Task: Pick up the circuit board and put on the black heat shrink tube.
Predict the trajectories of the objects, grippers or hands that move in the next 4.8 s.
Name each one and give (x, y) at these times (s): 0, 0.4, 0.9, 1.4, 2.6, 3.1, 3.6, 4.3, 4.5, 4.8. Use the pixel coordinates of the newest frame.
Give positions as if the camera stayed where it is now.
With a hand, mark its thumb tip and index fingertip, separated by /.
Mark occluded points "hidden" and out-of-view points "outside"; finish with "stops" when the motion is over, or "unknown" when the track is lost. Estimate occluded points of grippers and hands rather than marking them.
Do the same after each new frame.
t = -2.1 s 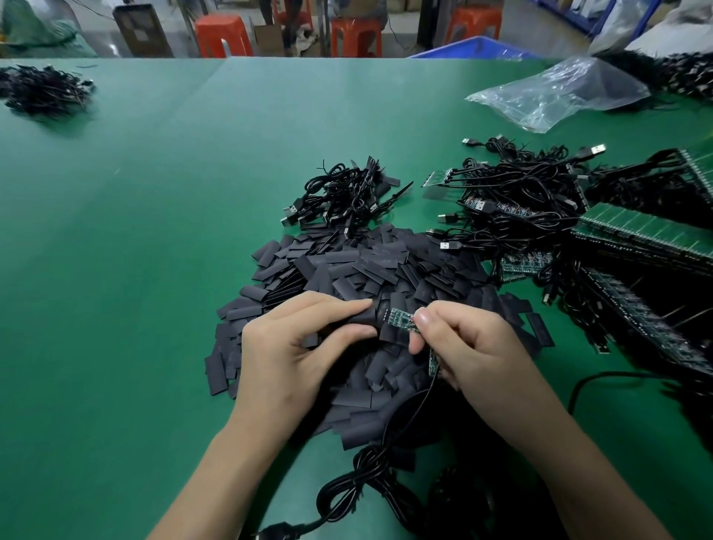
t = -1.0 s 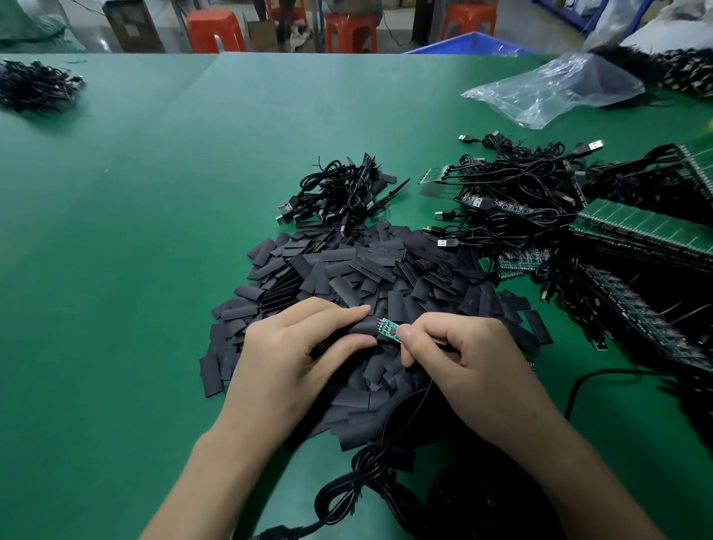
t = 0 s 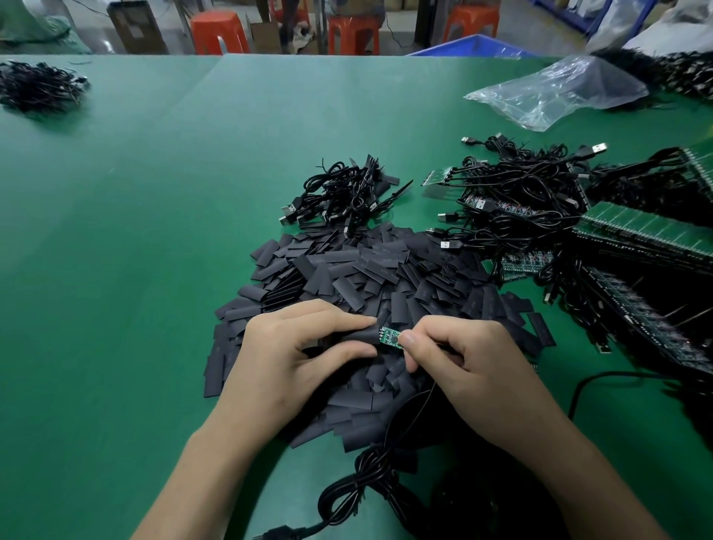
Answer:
small green circuit board with black USB cable: (391, 337) (387, 341) (392, 340) (396, 339) (402, 338) (401, 332) (386, 314) (384, 311) (387, 311) (394, 296)
black heat shrink tube: (361, 335) (362, 336) (373, 351) (375, 341) (380, 344) (379, 336) (382, 313) (382, 310) (385, 310) (392, 295)
left hand: (371, 345)/(368, 319) (370, 343)/(366, 319) (388, 357)/(392, 333) (379, 345)/(377, 322) (388, 347)/(382, 323) (389, 338)/(387, 315) (364, 316)/(360, 293) (360, 313)/(357, 295) (366, 312)/(365, 292) (388, 324)/(373, 273)
right hand: (402, 334)/(418, 376) (397, 336)/(417, 371) (394, 343)/(407, 376) (406, 336)/(411, 367) (409, 335)/(417, 368) (409, 330)/(409, 358) (413, 321)/(413, 336) (409, 324)/(406, 338) (408, 323)/(409, 341) (416, 317)/(412, 333)

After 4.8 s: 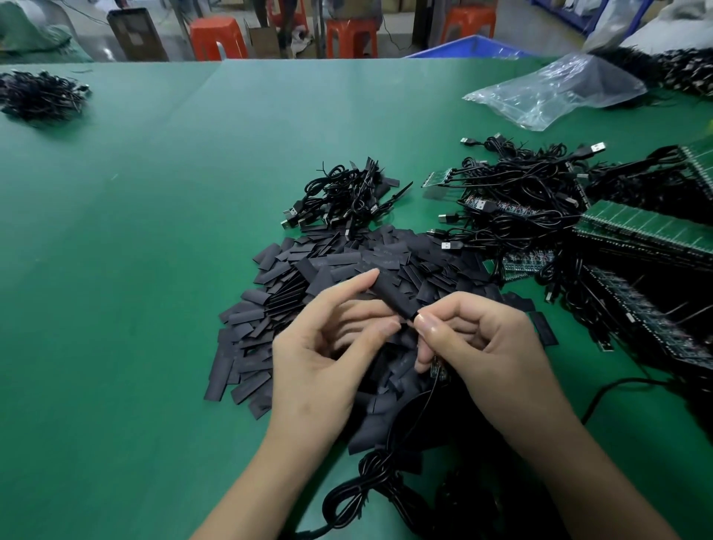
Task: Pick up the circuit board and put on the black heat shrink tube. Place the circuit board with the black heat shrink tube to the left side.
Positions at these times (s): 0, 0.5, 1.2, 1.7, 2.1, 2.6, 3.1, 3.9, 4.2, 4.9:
small green circuit board with black USB cable: (396, 297) (430, 180) (346, 149) hidden hidden hidden hidden hidden hidden hidden
black heat shrink tube: (393, 296) (430, 178) (346, 148) (340, 151) stops
strip of joined green circuit boards with cables: (476, 368) (476, 368) (476, 368) (476, 368) (469, 366) (489, 362) (487, 358) (471, 373) (511, 407) hidden
small green circuit board with black USB cable: hidden hidden hidden hidden hidden hidden (447, 360) (420, 322) (494, 236) (407, 291)
left hand: (390, 324)/(375, 274) (432, 213)/(418, 139) (345, 158)/(341, 153) (453, 320)/(438, 318) (471, 386)/(443, 330) (453, 358)/(448, 346) (442, 362)/(450, 363) (421, 337)/(419, 338) (338, 298)/(358, 274) (358, 301)/(371, 294)
right hand: (418, 317)/(414, 333) (509, 268)/(452, 290) (538, 255)/(497, 273) (457, 289)/(456, 295) (452, 374)/(453, 338) (463, 380)/(478, 353) (456, 361)/(462, 366) (413, 368)/(400, 365) (480, 283)/(465, 331) (405, 295)/(413, 334)

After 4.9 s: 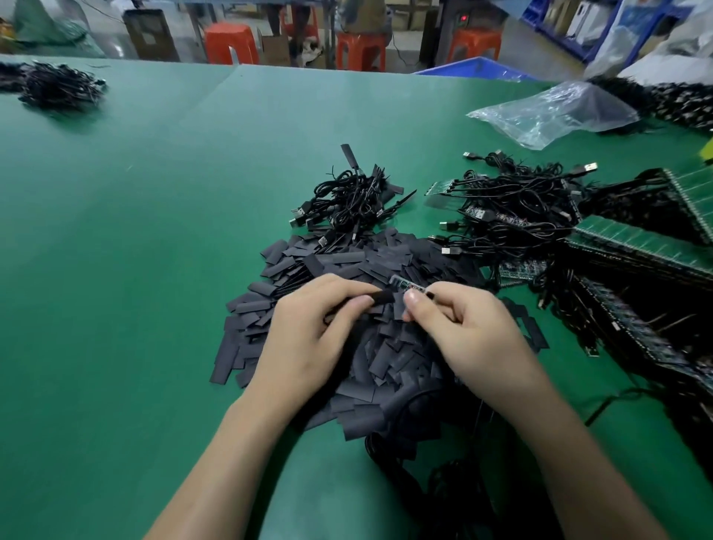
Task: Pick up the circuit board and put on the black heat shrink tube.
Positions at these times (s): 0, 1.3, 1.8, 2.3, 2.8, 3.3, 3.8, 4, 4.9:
small green circuit board with black USB cable: (409, 287) (418, 297) (415, 313) (413, 329) (414, 329) (412, 322) (405, 322) (394, 309) (401, 303)
black heat shrink tube: (378, 297) (381, 297) (384, 308) (392, 329) (394, 328) (391, 323) (389, 320) (390, 306) (398, 301)
left hand: (362, 295)/(374, 289) (380, 304)/(379, 288) (381, 314)/(383, 295) (396, 334)/(396, 313) (396, 332)/(398, 314) (392, 328)/(393, 310) (391, 325)/(390, 306) (389, 314)/(375, 281) (377, 303)/(379, 283)
right hand: (407, 290)/(412, 327) (433, 293)/(449, 346) (426, 304)/(444, 353) (412, 318)/(432, 366) (412, 317)/(436, 368) (418, 318)/(412, 343) (418, 319)/(409, 339) (420, 314)/(410, 335) (418, 312)/(409, 332)

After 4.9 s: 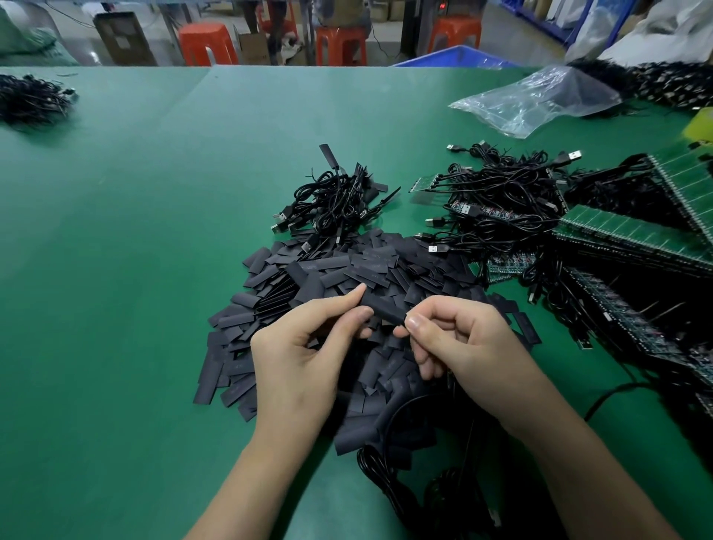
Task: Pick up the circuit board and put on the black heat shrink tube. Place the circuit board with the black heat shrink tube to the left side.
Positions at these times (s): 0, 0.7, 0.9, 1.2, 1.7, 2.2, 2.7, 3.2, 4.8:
strip of joined green circuit boards with cables: hidden (486, 380) (486, 380) (486, 380) (487, 379) (522, 378) (505, 381) (505, 382) (600, 395)
small green circuit board with black USB cable: (387, 310) (352, 123) (341, 95) hidden hidden hidden hidden hidden hidden
black heat shrink tube: (383, 308) (351, 122) (340, 94) (298, 177) stops
left hand: (362, 311)/(362, 290) (345, 293)/(359, 282) (347, 291)/(362, 282) (363, 301)/(377, 293) (408, 336)/(417, 332) (463, 385)/(464, 381) (460, 368)/(464, 367) (450, 370)/(460, 365) unknown
right hand: (405, 318)/(397, 339) (359, 151)/(341, 169) (339, 113)/(332, 133) (335, 166)/(344, 171) (455, 383)/(464, 351) (482, 380)/(503, 354) (463, 369)/(475, 379) (461, 369)/(460, 373) unknown

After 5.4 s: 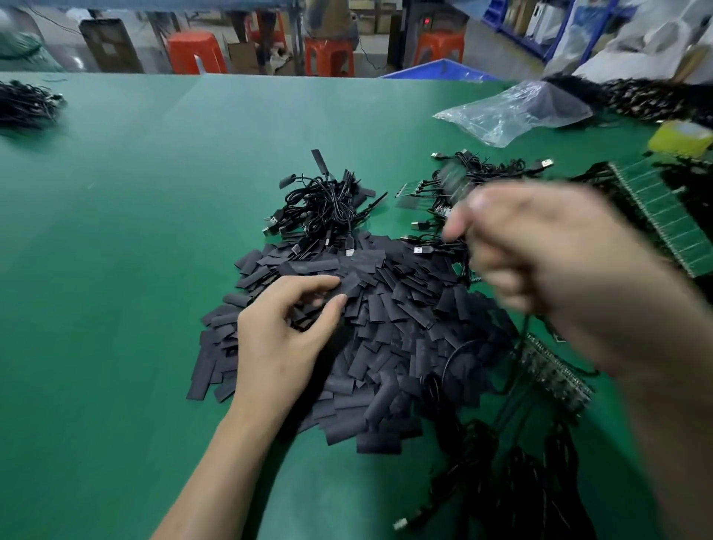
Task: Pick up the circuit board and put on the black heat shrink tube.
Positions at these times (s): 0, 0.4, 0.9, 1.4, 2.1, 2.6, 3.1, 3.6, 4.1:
small green circuit board with black USB cable: hidden (389, 289) (389, 298) (384, 318) (389, 327) (391, 329) stops
black heat shrink tube: hidden (364, 313) (359, 307) (362, 316) (365, 327) (371, 330) (372, 336) stops

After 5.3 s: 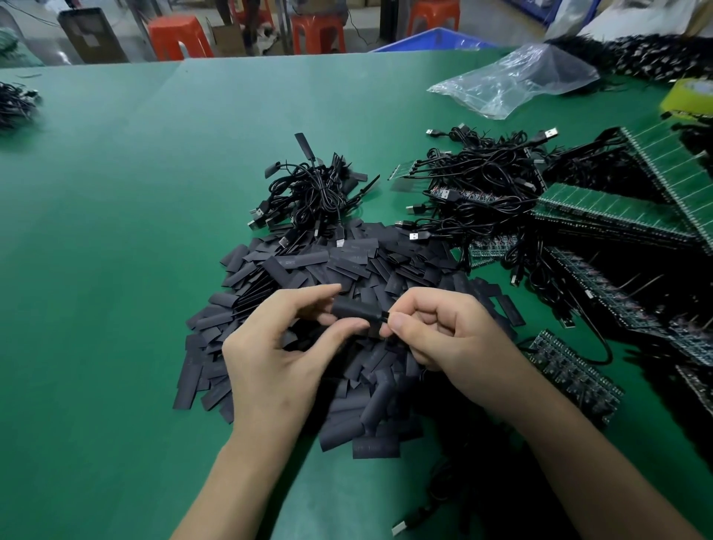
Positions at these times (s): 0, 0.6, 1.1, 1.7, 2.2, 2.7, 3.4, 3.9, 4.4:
small green circuit board with black USB cable: (365, 312) (365, 311) (369, 310) (375, 324) (373, 320) (373, 322) (372, 328) (372, 333) (373, 326)
black heat shrink tube: (358, 310) (360, 308) (366, 309) (361, 326) (355, 325) (356, 324) (359, 328) (362, 335) (362, 328)
left hand: (362, 318)/(337, 286) (362, 318)/(342, 286) (342, 306)/(347, 298) (369, 331)/(364, 310) (362, 327)/(357, 306) (370, 331)/(367, 307) (369, 332)/(368, 317) (370, 345)/(371, 326) (372, 339)/(373, 316)
right hand: (392, 316)/(383, 338) (387, 320)/(384, 340) (388, 315)/(386, 333) (383, 324)/(389, 340) (388, 322)/(395, 337) (384, 324)/(390, 340) (383, 328)/(391, 342) (383, 328)/(386, 338) (388, 322)/(390, 332)

